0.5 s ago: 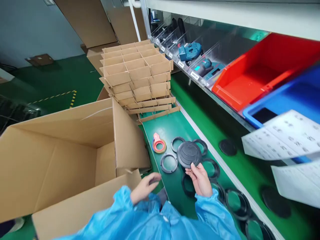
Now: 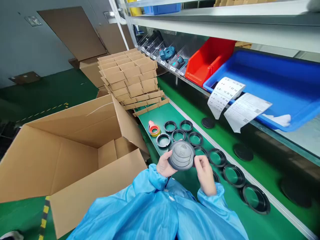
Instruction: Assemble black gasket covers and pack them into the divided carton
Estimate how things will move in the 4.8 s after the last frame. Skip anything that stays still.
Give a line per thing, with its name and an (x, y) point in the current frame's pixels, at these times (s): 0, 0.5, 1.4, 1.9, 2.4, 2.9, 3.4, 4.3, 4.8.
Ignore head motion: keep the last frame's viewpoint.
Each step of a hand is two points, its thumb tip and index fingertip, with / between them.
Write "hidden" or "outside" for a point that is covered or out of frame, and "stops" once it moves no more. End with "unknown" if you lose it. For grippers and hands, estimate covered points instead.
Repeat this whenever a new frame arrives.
black round vented cover: (182, 155) (165, 178) (179, 159) (170, 155) (166, 163) (161, 142) (164, 141) stops
black round vented cover: (208, 123) (208, 123) (208, 123) (208, 123) (208, 123) (208, 123) (208, 123) (166, 144) (168, 159)
left hand: (172, 152)/(181, 144) (151, 174)/(164, 166) (159, 147)/(183, 149) (161, 145)/(177, 149) (163, 150)/(174, 155) (149, 157)/(152, 159) (152, 153)/(154, 152) (158, 135)/(167, 136) (152, 149)/(169, 148)
right hand: (194, 159)/(192, 159) (185, 170)/(179, 159) (197, 158)/(184, 154) (170, 165)/(170, 153) (160, 170)/(166, 149) (156, 146)/(160, 133) (172, 127)/(175, 123) (172, 142)/(170, 145) (174, 155)/(168, 154)

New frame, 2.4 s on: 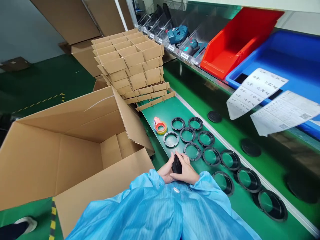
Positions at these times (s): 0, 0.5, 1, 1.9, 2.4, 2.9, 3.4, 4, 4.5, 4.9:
black round vented cover: (177, 165) (168, 140) (172, 139) stops
black round vented cover: (214, 117) (214, 117) (214, 117) (177, 145) (182, 164) (185, 165) (179, 157) (177, 124) (173, 120) (177, 122)
black round vented cover: (250, 147) (250, 147) (250, 147) (250, 147) (250, 147) (250, 147) (250, 147) (250, 147) (250, 147) (227, 150)
left hand: (174, 152)/(185, 157) (157, 157)/(159, 159) (160, 152)/(161, 151) (168, 135)/(179, 136) (164, 154)/(184, 153) (167, 154)/(190, 156) (168, 145)/(183, 148) (163, 135)/(168, 136) (164, 143)/(166, 143) (171, 150)/(173, 149)
right hand: (171, 173)/(176, 150) (163, 144)/(167, 130) (181, 124)/(184, 119) (186, 145)/(182, 146) (192, 162)/(182, 159) (200, 160)/(186, 160) (179, 170)/(177, 154) (172, 130)/(177, 116) (172, 117)/(175, 111) unknown

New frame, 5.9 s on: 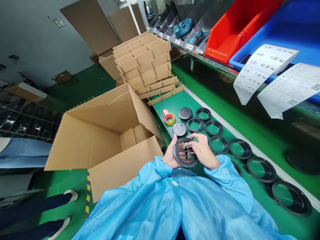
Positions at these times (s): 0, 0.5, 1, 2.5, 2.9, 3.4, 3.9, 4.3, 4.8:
black round vented cover: (186, 152) (188, 151) (184, 159) (198, 145) stops
black round vented cover: (302, 161) (302, 161) (302, 161) (278, 143) (187, 145) (182, 156) (187, 157) (186, 153) (185, 151)
left hand: (175, 135)/(193, 142) (177, 133)/(194, 143) (184, 143)/(193, 151) (184, 142)/(185, 139) (180, 132)/(192, 133) (164, 142)/(183, 141) (168, 143)/(189, 143) (170, 140)/(188, 141) (181, 134)/(193, 139)
right hand: (192, 144)/(185, 147) (203, 141)/(189, 144) (180, 171)/(182, 147) (279, 134)/(279, 141) (196, 146)/(195, 148) (189, 150)/(180, 151) (192, 150)/(184, 153) (193, 150)/(184, 147) (181, 157)/(183, 141)

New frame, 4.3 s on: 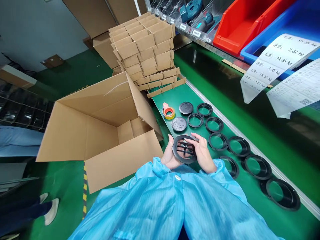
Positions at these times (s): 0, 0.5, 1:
black round vented cover: (186, 149) (183, 141) (193, 117)
left hand: (170, 135)/(189, 138) (181, 129)/(193, 135) (175, 125)/(180, 128)
right hand: (194, 146)/(184, 143) (180, 153)/(183, 136) (186, 125)/(191, 112)

